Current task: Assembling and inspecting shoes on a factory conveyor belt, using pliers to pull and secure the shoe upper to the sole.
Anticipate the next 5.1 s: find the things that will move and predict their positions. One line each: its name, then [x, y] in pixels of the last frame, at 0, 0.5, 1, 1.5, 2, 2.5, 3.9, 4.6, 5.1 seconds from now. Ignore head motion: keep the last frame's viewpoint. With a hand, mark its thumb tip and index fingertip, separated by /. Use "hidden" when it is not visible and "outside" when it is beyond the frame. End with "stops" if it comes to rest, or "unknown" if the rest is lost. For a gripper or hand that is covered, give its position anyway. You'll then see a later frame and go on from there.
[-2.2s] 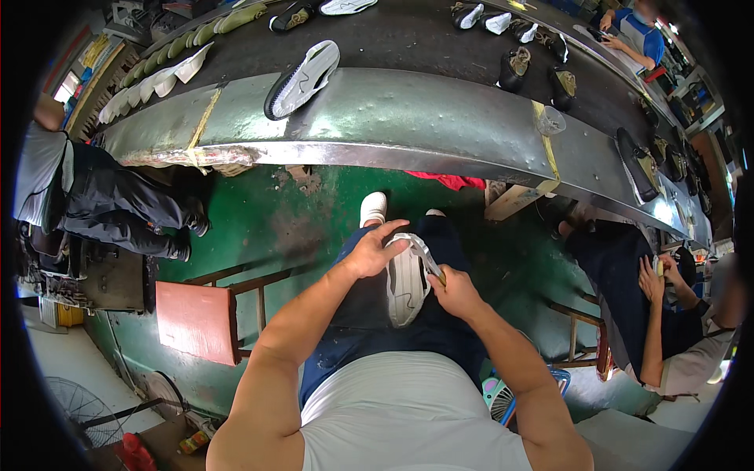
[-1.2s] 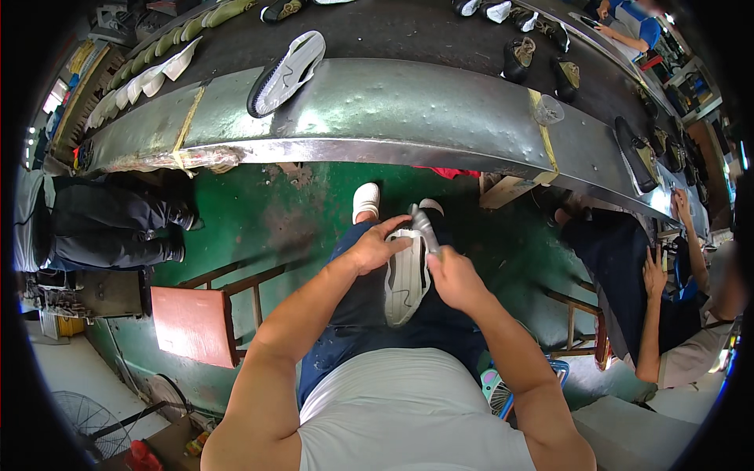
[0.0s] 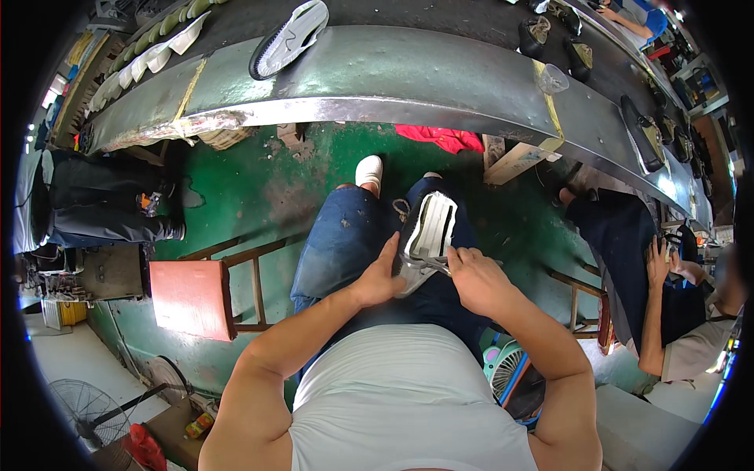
metal lasting pliers: [431, 265] [421, 265] [445, 246] [440, 232] [424, 250] [470, 244] [431, 248] [448, 254] [419, 235]
black shoe with white underside: [425, 240] [413, 235] [424, 232] [415, 233] [412, 242] [402, 218] [410, 248] stops
left hand: [405, 275]/[394, 231] [378, 231]/[384, 228] [409, 252]/[414, 225] [408, 251]/[419, 226] [401, 263]/[385, 228] [419, 222]/[399, 151] [406, 232]/[399, 217] [404, 239]/[413, 217] [410, 242]/[393, 219]
right hand: [452, 277]/[451, 252] [440, 285]/[444, 273] [459, 257]/[460, 245] [439, 239]/[452, 241] [433, 263]/[446, 264] [462, 267]/[457, 261] [429, 271]/[431, 277] [448, 266]/[441, 281] [426, 250]/[440, 255]

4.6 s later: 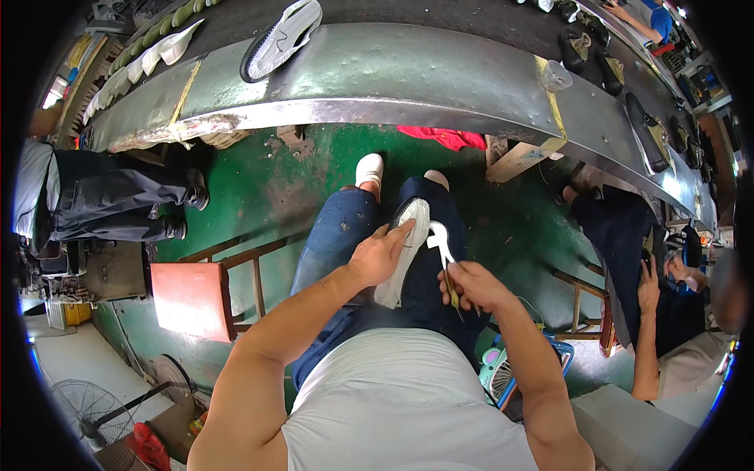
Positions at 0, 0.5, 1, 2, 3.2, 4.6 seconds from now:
metal lasting pliers: [445, 257] [415, 238] [410, 283] [435, 259] [451, 258] [430, 264]
black shoe with white underside: [402, 252] [404, 253] [405, 256] [412, 255] outside outside
black shoe with white underside: [280, 40] [280, 40] [280, 40] [280, 40] [280, 40] [393, 263]
left hand: [401, 242]/[410, 220] [406, 245]/[390, 221] [412, 246]/[407, 238] [404, 275]/[383, 239] [386, 18]/[385, 6] [392, 235]/[392, 201]
right hand: [444, 269]/[438, 284] [422, 254]/[437, 258] [432, 304]/[440, 291] [437, 293]/[444, 290] [457, 271]/[444, 281] [430, 291]/[419, 283]

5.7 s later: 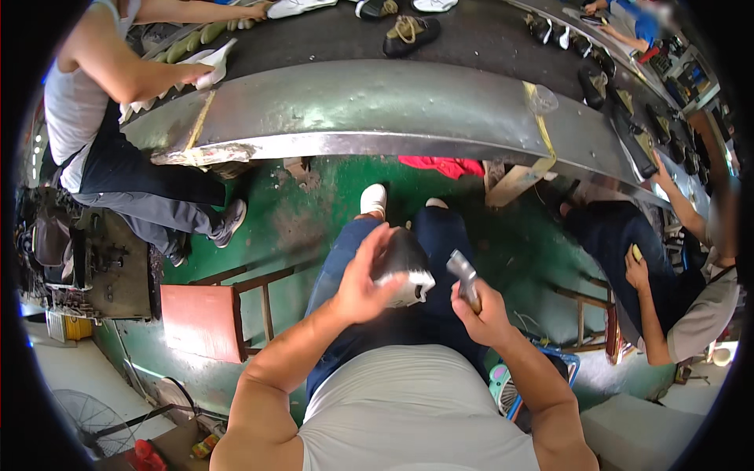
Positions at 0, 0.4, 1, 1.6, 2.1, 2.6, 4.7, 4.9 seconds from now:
metal lasting pliers: [465, 279] [440, 265] [452, 240] [449, 258] [459, 263] [432, 292] [433, 247] [429, 259]
black shoe with white underside: [402, 268] [414, 307] [414, 255] [414, 275] [418, 278] [424, 278] [417, 271] [418, 275]
left hand: [404, 282]/[388, 232] [415, 337]/[410, 286] [405, 257]/[401, 243] [396, 261]/[398, 266] [408, 299]/[417, 278] [417, 308]/[406, 270] [415, 280]/[424, 255] [417, 287]/[425, 258]
right hand: [450, 305]/[450, 294] [428, 292]/[426, 276] [430, 267]/[436, 260] [429, 288]/[438, 277] [448, 291]/[451, 281] [461, 302]/[453, 272] [442, 262]/[453, 260] [440, 268]/[450, 270]

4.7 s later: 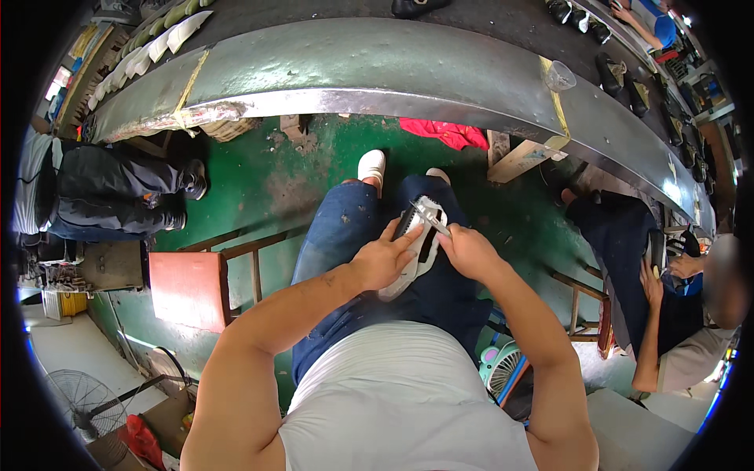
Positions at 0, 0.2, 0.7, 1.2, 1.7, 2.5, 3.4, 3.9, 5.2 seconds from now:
metal lasting pliers: [431, 220] [426, 233] [413, 247] [467, 251] [466, 256] [429, 243] [460, 259] [436, 227] [439, 297]
black shoe with white underside: [412, 245] [413, 249] [408, 248] [421, 222] [418, 254] [414, 254] [417, 250] [414, 253] [421, 253]
left hand: [410, 254]/[421, 228] [411, 262]/[422, 232] [397, 259]/[386, 239] [395, 251]/[388, 211] [430, 239]/[420, 208] [394, 224]/[404, 227] [423, 227]/[417, 221] [428, 239]/[407, 226] [414, 272]/[394, 230]
right hand: [440, 238]/[451, 236] [438, 244]/[447, 246] [425, 263]/[437, 267] [467, 264]/[455, 268] [461, 282]/[460, 273] [443, 266]/[457, 271] [465, 274]/[459, 281] [445, 239]/[456, 248] [453, 317]/[467, 321]

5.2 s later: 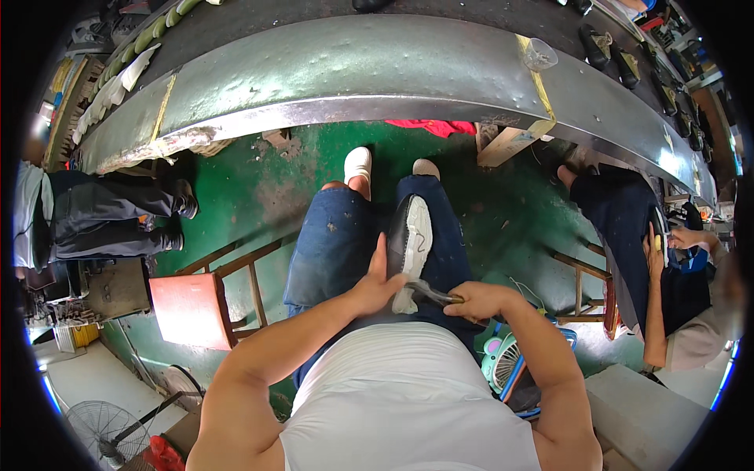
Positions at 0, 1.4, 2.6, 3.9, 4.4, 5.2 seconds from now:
metal lasting pliers: [431, 293] [450, 250] [458, 250] [474, 55] [448, 55] [448, 73]
black shoe with white underside: [409, 251] [354, 109] outside stops
left hand: [403, 271]/[379, 229] [317, 107]/[370, 96] [341, 22]/[327, 13] [339, 235]/[341, 249] [308, 261]/[301, 266] [259, 174]/[271, 168]
right hand: [447, 313]/[462, 315] [453, 263]/[447, 273] [457, 269]/[466, 271] [472, 67]/[484, 52] [453, 66]/[465, 49] [457, 83]/[467, 63]

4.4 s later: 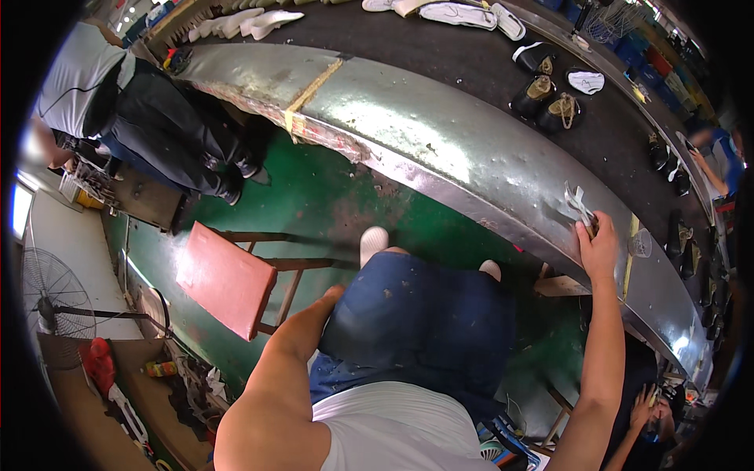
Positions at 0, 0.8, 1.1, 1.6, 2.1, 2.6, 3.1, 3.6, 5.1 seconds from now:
metal lasting pliers: [582, 212] [576, 228] [575, 232] [580, 259] [587, 246] [583, 254] [574, 239] [535, 284] [483, 342]
cream shoe: [411, 5] [411, 5] [411, 5] [411, 5] [425, 1] [433, 3] [416, 25] [490, 308] [460, 344]
left hand: [353, 296]/[343, 295] [401, 229]/[407, 225] [419, 49]/[421, 54] [400, 10]/[389, 21] [412, 11]/[391, 5] [415, 8]/[406, 10] [391, 20]/[396, 30] [461, 243]/[461, 259] [469, 316]/[481, 297]
right hand: [581, 224]/[595, 214] [577, 240]/[592, 229] [575, 243]/[590, 230] [586, 263]/[591, 247] [581, 248]/[591, 240] [584, 256]/[590, 245] [575, 252]/[589, 236] [567, 310]/[511, 316] [476, 362]/[484, 354]

